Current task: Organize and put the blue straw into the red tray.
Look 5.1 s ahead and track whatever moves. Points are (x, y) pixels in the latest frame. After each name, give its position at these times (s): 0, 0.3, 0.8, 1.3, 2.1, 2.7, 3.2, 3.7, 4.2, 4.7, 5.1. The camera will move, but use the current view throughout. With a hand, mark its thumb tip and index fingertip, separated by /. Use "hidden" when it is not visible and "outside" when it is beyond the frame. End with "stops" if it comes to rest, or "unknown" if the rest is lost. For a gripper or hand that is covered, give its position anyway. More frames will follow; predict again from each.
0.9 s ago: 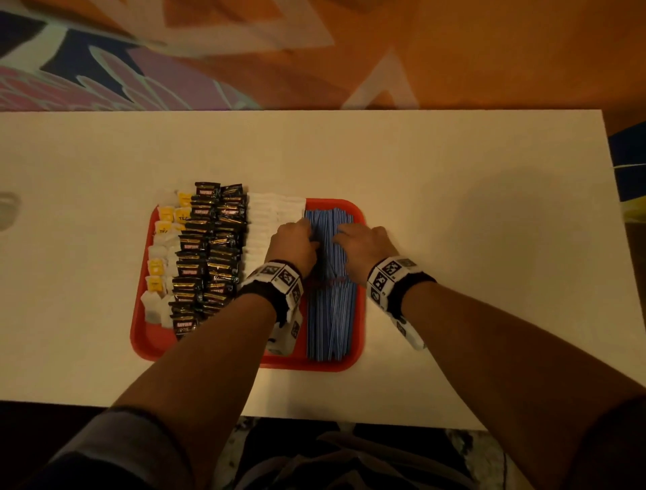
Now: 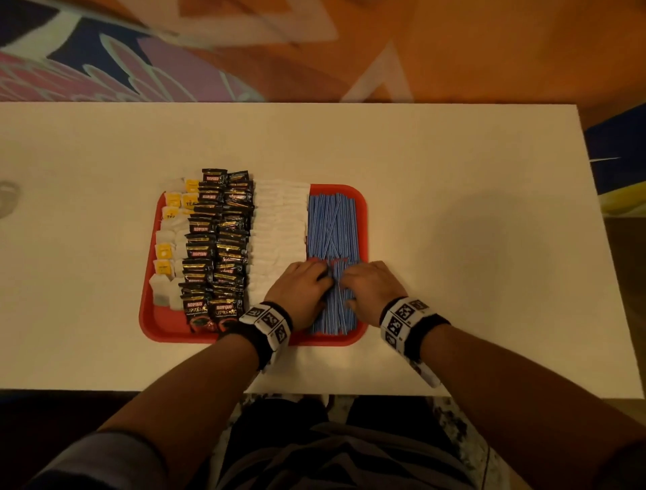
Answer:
red tray of packets and straws: (254, 263) (254, 263) (254, 263) (254, 263) (254, 264) (230, 236) (213, 185) (218, 170) (211, 153) stops
pile of blue straws: (333, 258) (333, 261) (335, 260) (336, 259) (278, 167) stops
left hand: (319, 311)/(325, 288) (319, 324)/(330, 295) (323, 271)/(336, 245) (314, 267)/(325, 243) (154, 328)/(147, 327) (143, 307)/(135, 307) unknown
right hand: (345, 300)/(338, 284) (341, 314)/(336, 285) (349, 278)/(343, 250) (352, 275)/(349, 253) (354, 303)/(359, 309) (324, 256)/(318, 282) (286, 221)/(299, 232) (300, 207)/(307, 215) (294, 219)/(297, 217) (170, 218)/(161, 220) (26, 212)/(18, 220)

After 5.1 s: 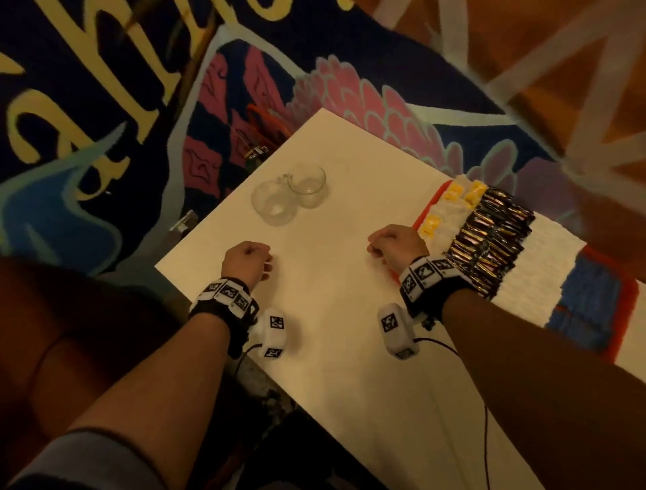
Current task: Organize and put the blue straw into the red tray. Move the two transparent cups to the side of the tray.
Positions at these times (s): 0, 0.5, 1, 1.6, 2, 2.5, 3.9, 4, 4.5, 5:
frosted transparent glass cup: (273, 200) (274, 202) (271, 210) (267, 210) (264, 212) (267, 209) outside outside outside outside
clear transparent glass cup: (307, 183) (307, 181) (306, 188) (304, 190) (303, 196) (307, 192) outside outside outside outside
left hand: (264, 252)/(269, 251) (260, 222)/(265, 190) (252, 230)/(246, 202) (248, 234)/(249, 224) (260, 237)/(267, 241) (272, 234)/(277, 236) outside outside outside outside/(643, 393)
right hand: (371, 240)/(366, 244) (319, 206)/(323, 178) (322, 209)/(328, 185) (327, 197)/(322, 170) (317, 214)/(322, 213) (312, 219)/(305, 224) outside outside outside outside

